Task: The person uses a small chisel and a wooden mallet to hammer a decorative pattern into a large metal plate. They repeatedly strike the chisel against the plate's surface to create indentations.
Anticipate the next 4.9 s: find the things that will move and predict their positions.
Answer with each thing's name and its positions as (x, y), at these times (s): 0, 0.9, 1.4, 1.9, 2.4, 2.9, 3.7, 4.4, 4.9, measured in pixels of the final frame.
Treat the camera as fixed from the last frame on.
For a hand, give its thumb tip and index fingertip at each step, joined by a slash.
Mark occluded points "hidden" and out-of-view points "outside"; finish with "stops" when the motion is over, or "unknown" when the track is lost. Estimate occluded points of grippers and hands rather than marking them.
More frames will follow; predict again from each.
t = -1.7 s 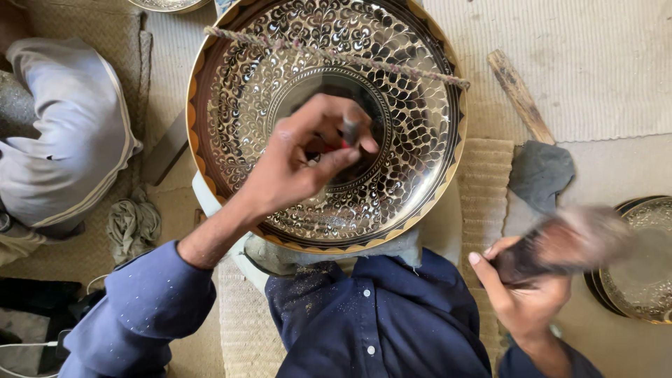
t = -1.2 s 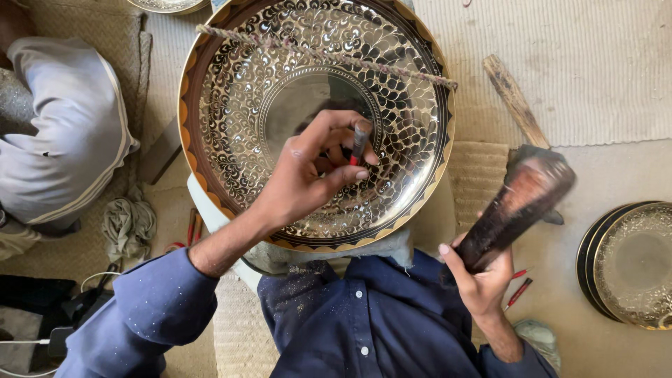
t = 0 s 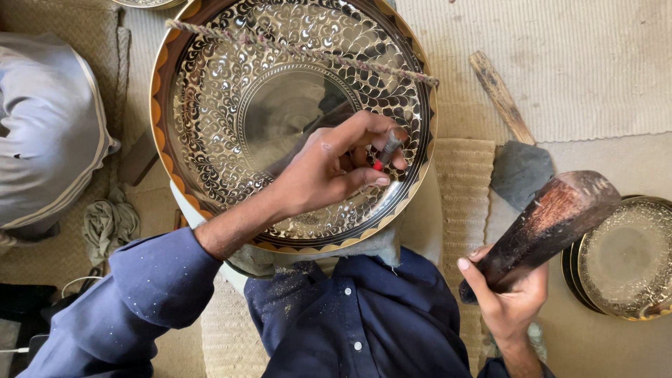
small metal chisel with red tape: (385, 153) (395, 180) (396, 169) (393, 168) (395, 167) (394, 171) (402, 170) (254, 211) (385, 149)
dark wooden mallet: (541, 231) (493, 184) (562, 133) (484, 153) (535, 113) (480, 158) (508, 144) (501, 183) (565, 205)
left hand: (384, 179)/(396, 137) (390, 196)/(411, 162) (393, 192)/(402, 145) (392, 186)/(401, 143) (391, 186)/(399, 142) (393, 190)/(400, 155) (392, 186)/(407, 146) (274, 221)/(240, 194) (385, 176)/(396, 126)
right hand: (466, 262)/(501, 243) (541, 217)/(561, 177) (526, 193)/(561, 132) (531, 190)/(513, 117) (522, 184)/(537, 102) (525, 185)/(542, 111) (517, 189)/(549, 109) (438, 221)/(466, 195) (461, 240)/(506, 200)

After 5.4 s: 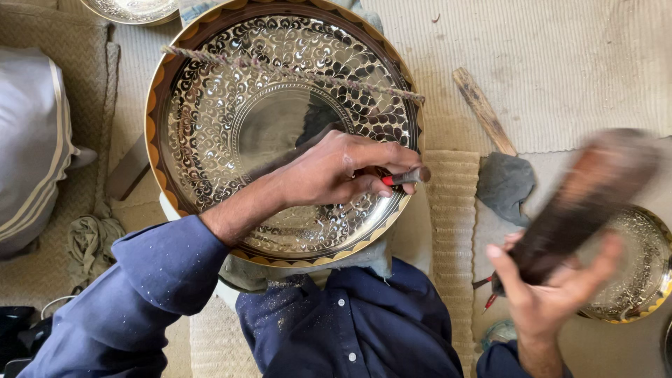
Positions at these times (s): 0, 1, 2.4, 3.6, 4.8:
small metal chisel with red tape: (402, 178) (408, 179) (409, 180) (266, 210) (233, 177)
dark wooden mallet: (575, 210) (510, 190) (524, 185) (519, 152) (446, 156)
left hand: (392, 193)/(423, 163) (398, 196)/(426, 163) (396, 195)/(426, 161) (289, 216)/(254, 193) (241, 181)/(224, 160)
right hand: (500, 252)/(602, 234) (514, 233)/(549, 185) (537, 222)/(567, 167) (443, 196)/(471, 167) (408, 211)/(440, 196)

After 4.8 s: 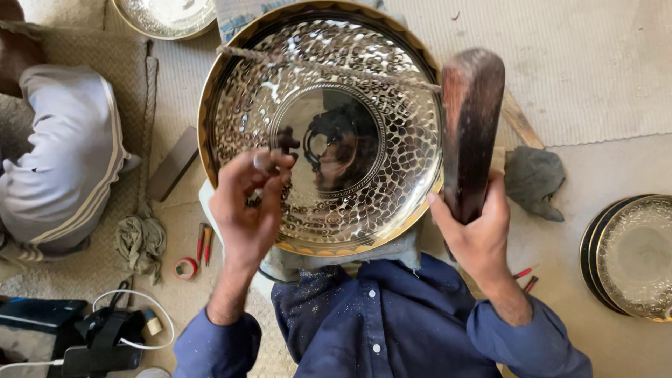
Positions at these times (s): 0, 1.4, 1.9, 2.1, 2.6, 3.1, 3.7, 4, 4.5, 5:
small metal chisel with red tape: (269, 167) (321, 182) (325, 175) (326, 175) (327, 173) (328, 176) (336, 181) stops
dark wooden mallet: (469, 142) (419, 186) (427, 160) (423, 160) (427, 162) (421, 174) (437, 171) (423, 174) (430, 162) (422, 173)
large engraved brass plate: (324, 130) (338, 128) stops
left hand: (275, 171)/(261, 150) (317, 196)/(327, 169) (320, 190)/(326, 161) (320, 189)/(325, 159) (315, 183)/(328, 157) (313, 182)/(332, 157) (328, 194)/(339, 166) (330, 193)/(340, 161) stops
right hand: (433, 197)/(465, 181) (469, 216)/(446, 169) (458, 205)/(462, 145) (461, 202)/(458, 142) (472, 198)/(453, 143) (475, 200)/(452, 143) (498, 193)/(486, 152) (471, 204)/(484, 150) (470, 205)/(451, 154) (474, 197)/(444, 147)

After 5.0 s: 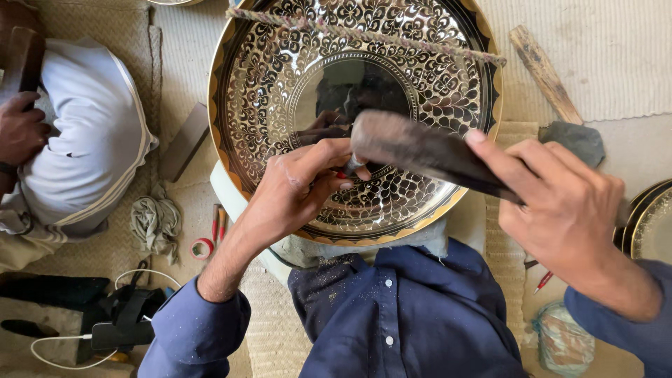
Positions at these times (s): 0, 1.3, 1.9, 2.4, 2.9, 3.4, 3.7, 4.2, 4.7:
small metal chisel with red tape: (350, 168) (337, 159) (371, 162) (378, 161) (379, 160) (380, 162) (381, 163) (378, 163) (370, 164)
dark wooden mallet: (446, 158) (447, 150) (553, 162) (466, 145) (468, 132) (459, 136) (462, 133) (474, 128) (474, 133)
left hand: (341, 178)/(362, 147) (344, 171)/(343, 138) (370, 177)/(372, 139) (372, 178)/(378, 141) (372, 173)/(385, 141) (371, 175)/(387, 139) (372, 179)/(390, 146) (367, 178)/(383, 144) (370, 179)/(375, 143)
right hand: (504, 184)/(475, 129) (502, 186)/(498, 134) (493, 208)/(537, 177) (512, 189)/(524, 133) (516, 174)/(491, 123) (508, 174)/(500, 111) (521, 167)/(492, 111) (526, 166)/(498, 109) (531, 164)/(544, 106)

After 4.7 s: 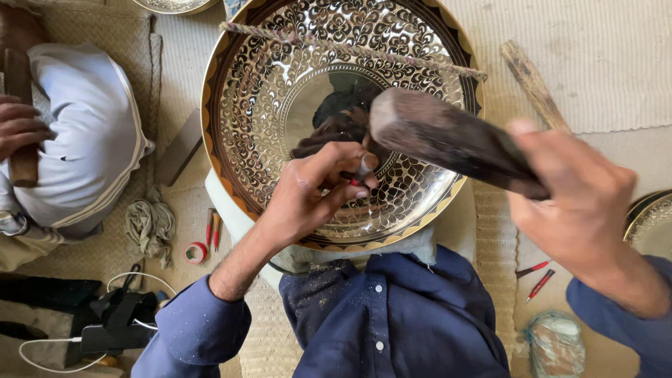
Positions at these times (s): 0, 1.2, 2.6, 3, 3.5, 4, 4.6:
small metal chisel with red tape: (361, 172) (368, 180) (365, 177) (366, 185) (361, 180) stops
dark wooden mallet: (462, 144) (457, 156) (449, 162) (506, 151) (445, 172) (483, 143) (487, 141)
left hand: (361, 187)/(366, 151) (363, 194)/(376, 162) (363, 189)/(371, 163) (356, 196)/(370, 173) (354, 194)/(369, 167) stops
right hand: (518, 174)/(527, 119) (494, 198)/(491, 133) (505, 193)/(481, 135) (513, 185)/(541, 137) (494, 199)/(490, 141) (495, 197)/(499, 136) (491, 199)/(507, 130)

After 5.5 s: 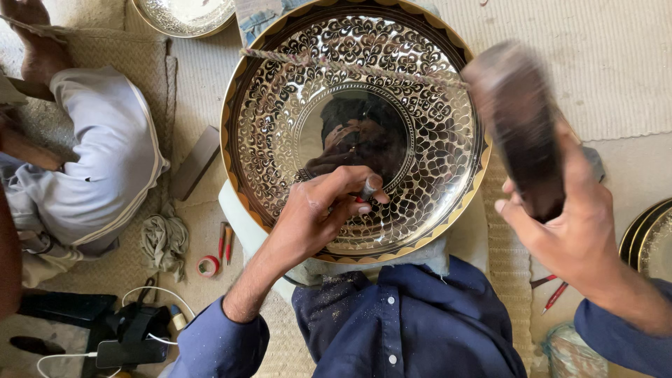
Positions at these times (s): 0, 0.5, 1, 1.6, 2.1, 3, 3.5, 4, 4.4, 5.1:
small metal chisel with red tape: (368, 191) (337, 192) (347, 196) (347, 194) (351, 193) (351, 198) (348, 195) (341, 205) (333, 218) (336, 217)
dark wooden mallet: (520, 131) (451, 170) (452, 181) (447, 180) (448, 149) (445, 179) (438, 166) (524, 223) (502, 182) (438, 175)
left hand: (365, 204)/(373, 180) (346, 207)/(334, 179) (351, 207)/(351, 181) (350, 207)/(351, 181) (351, 208)/(354, 181) (348, 210)/(355, 184) (350, 206)/(349, 187) (353, 220)/(339, 186) (350, 227)/(321, 201) (351, 229)/(325, 200)
right hand: (503, 200)/(525, 139) (512, 193)/(483, 148) (501, 197)/(469, 152) (497, 196)/(465, 149) (496, 195)/(463, 147) (507, 198)/(460, 146) (492, 192)/(459, 138) (459, 226)/(483, 207) (485, 231)/(530, 181) (489, 194)/(415, 138)

